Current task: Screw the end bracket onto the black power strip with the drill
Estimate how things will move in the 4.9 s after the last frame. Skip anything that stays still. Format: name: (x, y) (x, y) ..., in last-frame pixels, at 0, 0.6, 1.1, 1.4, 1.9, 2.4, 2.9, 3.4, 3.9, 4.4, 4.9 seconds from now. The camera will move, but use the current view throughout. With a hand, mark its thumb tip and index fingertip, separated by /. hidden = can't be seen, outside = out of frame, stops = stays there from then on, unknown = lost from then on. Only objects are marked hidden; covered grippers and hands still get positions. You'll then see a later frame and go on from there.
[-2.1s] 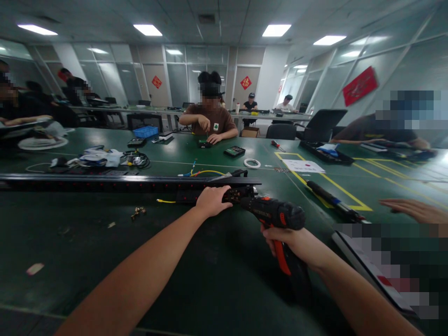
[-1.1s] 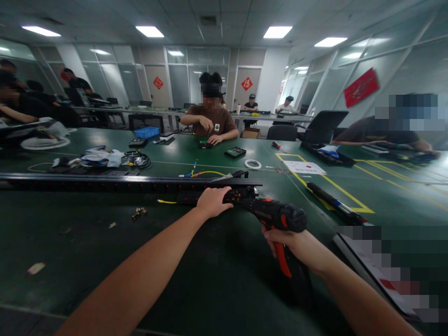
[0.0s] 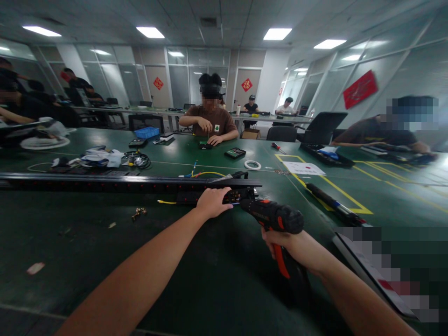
right hand: (262, 236)/(265, 239) (261, 236)/(265, 241) (262, 236)/(264, 240) (260, 237)/(257, 234) (261, 236)/(262, 237) stops

